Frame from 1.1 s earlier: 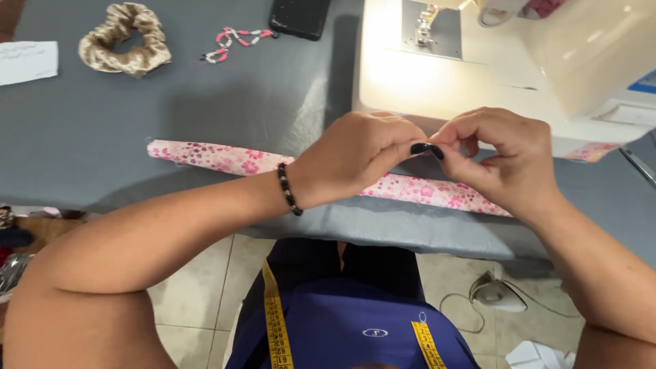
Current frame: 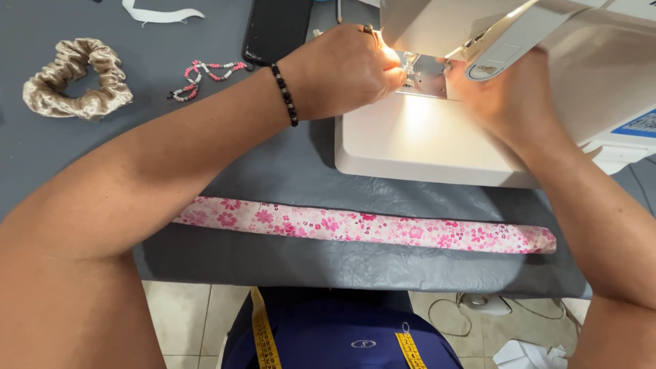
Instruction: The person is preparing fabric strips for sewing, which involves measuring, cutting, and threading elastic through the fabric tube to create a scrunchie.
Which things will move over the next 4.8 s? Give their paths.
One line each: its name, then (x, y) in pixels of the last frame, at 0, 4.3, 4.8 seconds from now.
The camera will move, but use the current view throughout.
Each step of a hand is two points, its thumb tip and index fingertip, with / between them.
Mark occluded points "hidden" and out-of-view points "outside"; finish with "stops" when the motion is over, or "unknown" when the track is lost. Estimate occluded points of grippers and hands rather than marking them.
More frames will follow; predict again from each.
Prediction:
left hand: (377, 72)/(371, 86) (336, 86)/(354, 93) (337, 84)/(350, 91)

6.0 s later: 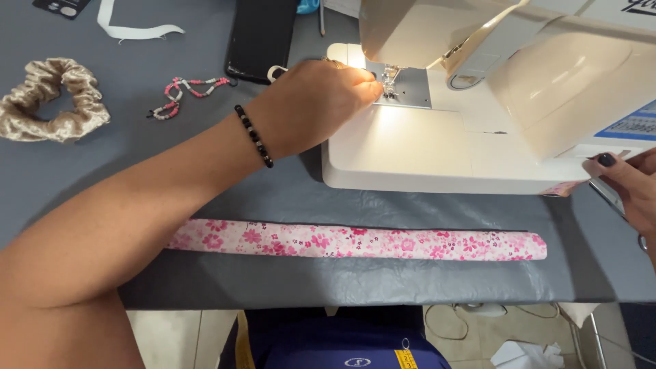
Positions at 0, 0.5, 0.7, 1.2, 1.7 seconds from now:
white elastic band: (277, 73) (271, 82) (271, 84) (271, 85) (270, 77)
left hand: (341, 95)/(351, 108) (336, 100)/(343, 110) (346, 102)/(354, 110) (344, 108)/(363, 109) (331, 102)/(344, 114)
right hand: (596, 158)/(633, 184) (596, 152)/(598, 134) (593, 152)/(591, 139) (605, 164)/(598, 135) (610, 166)/(595, 133)

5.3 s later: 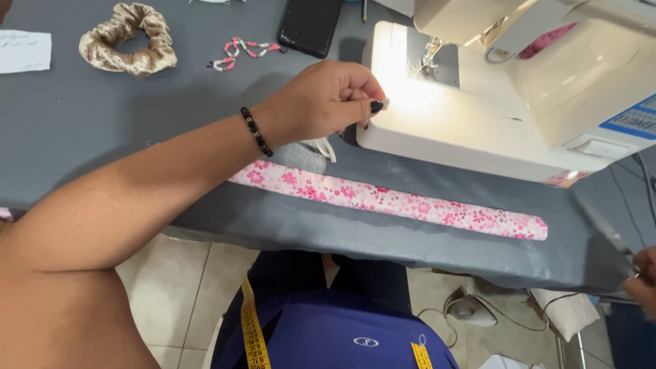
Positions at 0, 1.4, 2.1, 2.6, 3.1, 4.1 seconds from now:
white elastic band: (326, 147) (349, 155) (379, 128) (399, 110) (371, 172) (383, 139)
metal scissors: (611, 235) (413, 138) (561, 155) outside outside hidden
left hand: (365, 109)/(381, 108) (381, 113)/(385, 120) (408, 101)/(389, 70) (404, 96)/(381, 107) (396, 172)/(358, 155) (361, 144)/(389, 112)
right hand: (623, 281)/(633, 274) (405, 202)/(403, 213) unknown

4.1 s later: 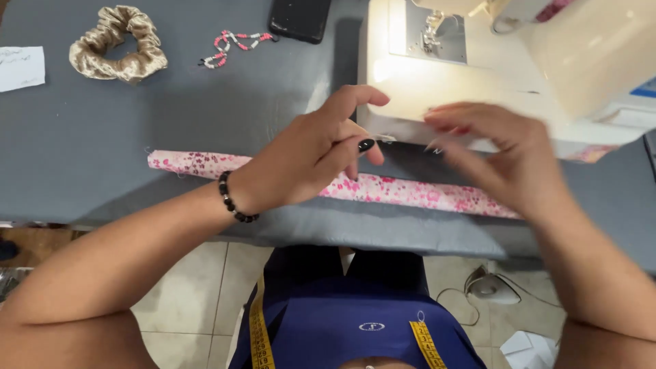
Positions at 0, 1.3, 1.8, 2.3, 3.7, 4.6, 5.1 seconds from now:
white elastic band: (377, 136) (391, 253) (414, 279) (413, 286) (383, 291) (401, 294) (423, 283)
left hand: (353, 144)/(382, 106) (327, 288)/(333, 282) (365, 287)/(380, 297) (304, 283)/(318, 287) (376, 293)/(391, 286) (364, 295)/(372, 304) (340, 290)/(344, 286)
right hand: (436, 148)/(430, 120) (484, 237)/(471, 238) (518, 240)/(506, 249) (573, 277)/(567, 285) (391, 289)/(390, 273) (440, 293)/(424, 309) (518, 279)/(501, 281)

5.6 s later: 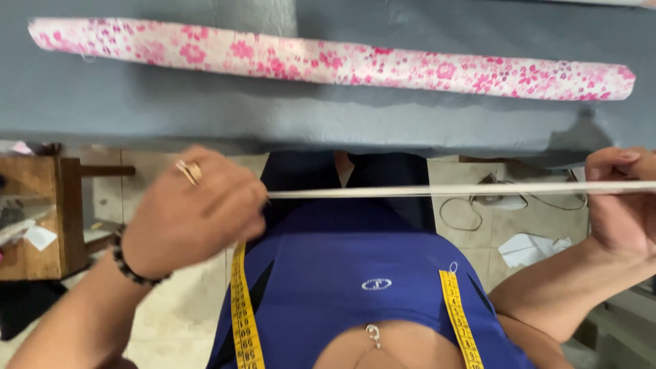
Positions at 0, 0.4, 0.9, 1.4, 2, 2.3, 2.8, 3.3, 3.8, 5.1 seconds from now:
white elastic band: (441, 190) (412, 235) (407, 187) (435, 168) (485, 142) (468, 152) (474, 182) (439, 199) (432, 200) (383, 193)
left hand: (268, 219)/(255, 199) (288, 316)/(305, 321) (377, 192)/(388, 135) (412, 180)/(406, 182) (363, 157)/(383, 148) (367, 178)/(369, 177) (372, 213)/(376, 212) (359, 222)/(378, 253) (384, 213)/(408, 211) (369, 191)/(381, 198)
right hand: outside (524, 153)/(517, 183) (438, 181)/(440, 137) (473, 150)/(460, 153) (612, 124)/(601, 130) (587, 121)/(576, 124) (606, 166)/(604, 158) (536, 135)/(519, 144) (574, 169)/(546, 181) (387, 206)/(403, 191)

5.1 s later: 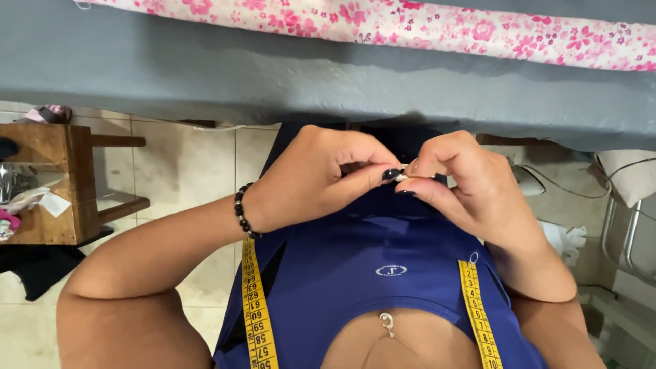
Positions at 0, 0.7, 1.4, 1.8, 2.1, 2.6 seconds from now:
white elastic band: (402, 173) (393, 214) (450, 173) (442, 173) (414, 186) (470, 172)
left hand: (387, 169)/(400, 178) (373, 216)/(383, 227) (332, 184)/(351, 192) (333, 192)/(342, 209) (361, 192)/(375, 209) (341, 163)/(354, 178)
right hand: (404, 187)/(423, 171) (380, 236)/(406, 212) outside/(571, 193) (598, 103)/(541, 173) (463, 179)/(452, 197) (601, 156)/(576, 170)

